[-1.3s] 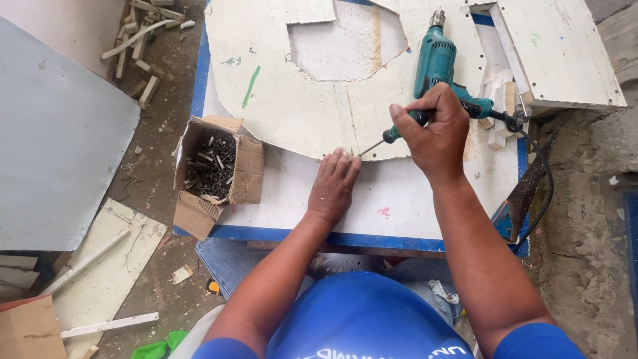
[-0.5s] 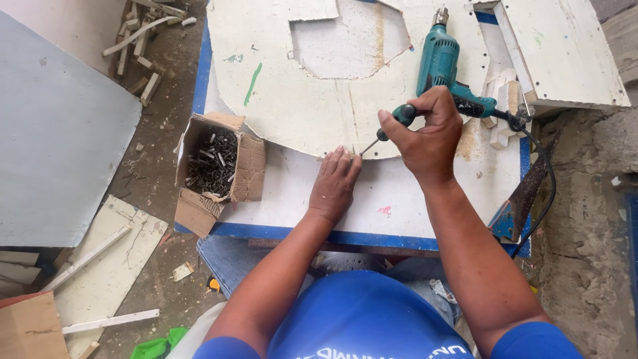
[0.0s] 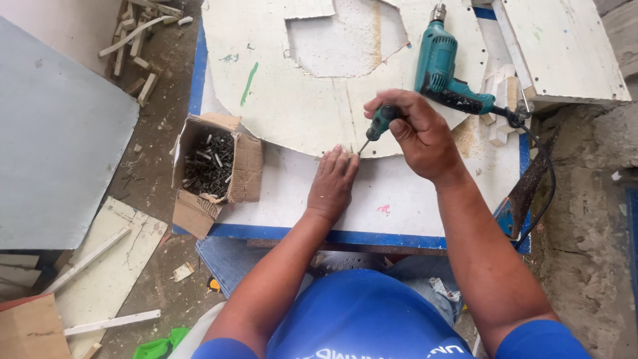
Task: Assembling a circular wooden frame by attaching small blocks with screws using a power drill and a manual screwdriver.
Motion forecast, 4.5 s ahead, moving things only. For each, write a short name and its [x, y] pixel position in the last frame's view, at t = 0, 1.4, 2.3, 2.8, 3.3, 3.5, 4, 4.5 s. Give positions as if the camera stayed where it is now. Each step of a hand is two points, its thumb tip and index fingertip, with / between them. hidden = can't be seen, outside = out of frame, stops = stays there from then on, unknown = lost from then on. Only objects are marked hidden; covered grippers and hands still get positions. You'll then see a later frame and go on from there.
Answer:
green-handled screwdriver: [375, 131] [378, 144] [373, 136] [370, 134] [375, 137] [378, 139] [377, 136] [366, 137]
right hand: [390, 118]/[382, 93] [372, 147]/[386, 135] [366, 133]/[336, 106] [379, 91]/[364, 101] [376, 102]/[356, 93] [393, 94]/[375, 100] [372, 133]/[336, 106] [369, 102]/[353, 88]

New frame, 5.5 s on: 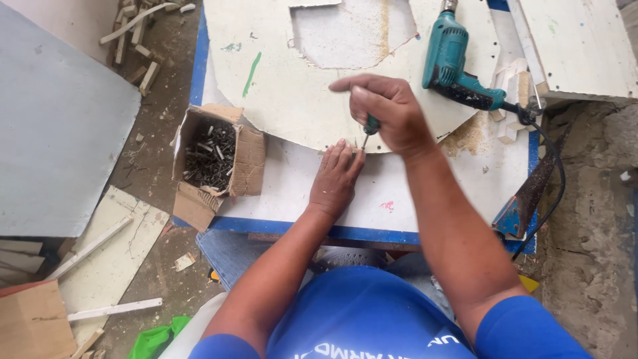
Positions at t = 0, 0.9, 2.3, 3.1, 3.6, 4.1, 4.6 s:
green-handled screwdriver: [371, 128] [373, 134] [379, 130] [375, 134] [384, 137] [375, 136] [379, 140]
right hand: [363, 91]/[337, 87] [368, 114]/[346, 114] [377, 94]/[361, 78] [372, 113]/[345, 83] [400, 104]/[386, 84] [365, 127]/[343, 109] [373, 120]/[357, 116]

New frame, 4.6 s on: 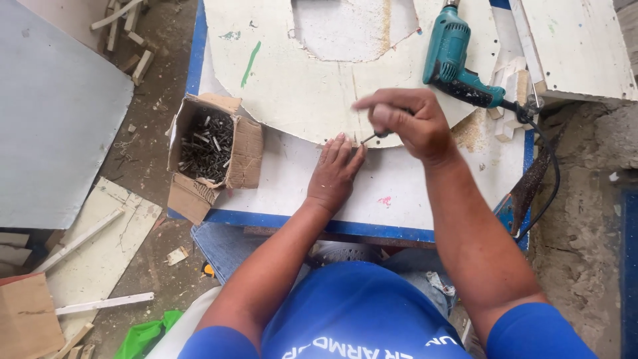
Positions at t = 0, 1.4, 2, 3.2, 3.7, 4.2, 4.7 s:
green-handled screwdriver: [381, 133] [381, 128] [367, 136] [401, 144] [384, 127] [199, 123] [200, 139]
left hand: [351, 163]/[365, 148] [351, 163]/[362, 148] [350, 164]/[361, 148] [352, 165]/[364, 144] [353, 165]/[364, 145] [362, 165]/[366, 147] [364, 168]/[366, 146]
right hand: [375, 112]/[360, 107] [373, 115]/[349, 92] [386, 89]/[372, 69] [399, 169]/[388, 165] [383, 158]/[372, 139] [212, 133]/[206, 131] [208, 132]/[204, 138]

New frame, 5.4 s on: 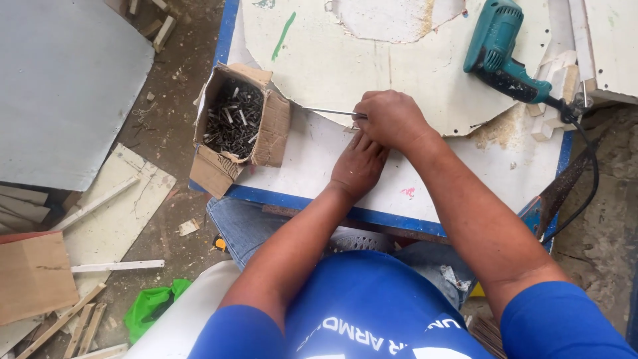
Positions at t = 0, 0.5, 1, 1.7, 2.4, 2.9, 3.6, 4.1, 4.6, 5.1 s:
green-handled screwdriver: [357, 116] [354, 119] [354, 118] [424, 147] [425, 127] [400, 108] [395, 103] [383, 98] [393, 98] [392, 85]
left hand: [385, 157]/[390, 147] [382, 157]/[389, 148] [380, 158]/[387, 148] [375, 145]/[394, 130] [356, 125]/[356, 124] [356, 125]/[356, 124] [353, 125]/[353, 131] [362, 123]/[356, 127] stops
right hand: [361, 122]/[360, 121] [359, 121]/[364, 123] [354, 121]/[362, 119] [418, 152]/[424, 124] [445, 127]/[479, 98] [411, 98]/[426, 81] [404, 103]/[403, 50] [384, 80]/[379, 43] [398, 54]/[394, 34] [378, 68]/[395, 41]

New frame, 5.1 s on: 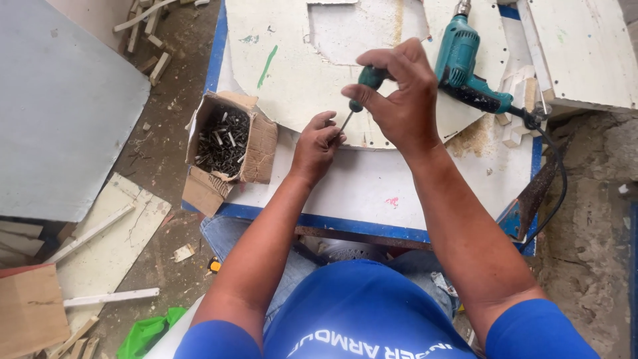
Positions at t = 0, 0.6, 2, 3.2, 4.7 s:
left hand: [342, 138]/[339, 142] [341, 139]/[339, 142] [338, 140]/[338, 145] [372, 120]/[360, 85] [362, 104]/[354, 115]
right hand: [344, 88]/[356, 64] [346, 94]/[356, 56] [360, 95]/[356, 68] [329, 108]/[372, 93] [366, 41]/[348, 26]

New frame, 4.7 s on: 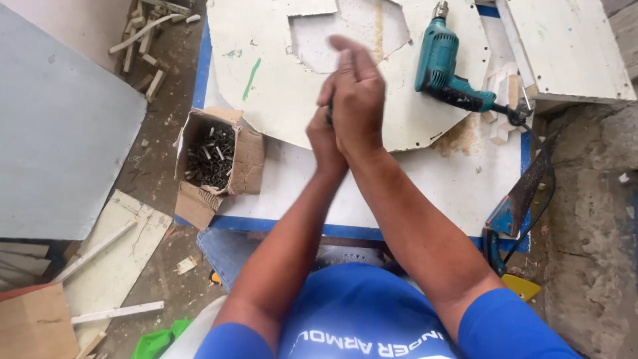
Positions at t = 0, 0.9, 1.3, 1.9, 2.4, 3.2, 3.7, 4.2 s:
left hand: [344, 115]/[337, 126] [349, 119]/[348, 111] [343, 105]/[346, 110] [354, 141]/[357, 133] [320, 109]/[312, 119] [332, 110]/[330, 120] [333, 110]/[335, 120] [343, 121]/[341, 127]
right hand: [336, 59]/[319, 45] [319, 76]/[298, 58] [318, 85]/[297, 71] [317, 108]/[284, 99] [308, 83]/[290, 74] [325, 80]/[310, 66] [339, 67]/[323, 56] [342, 83]/[325, 70]

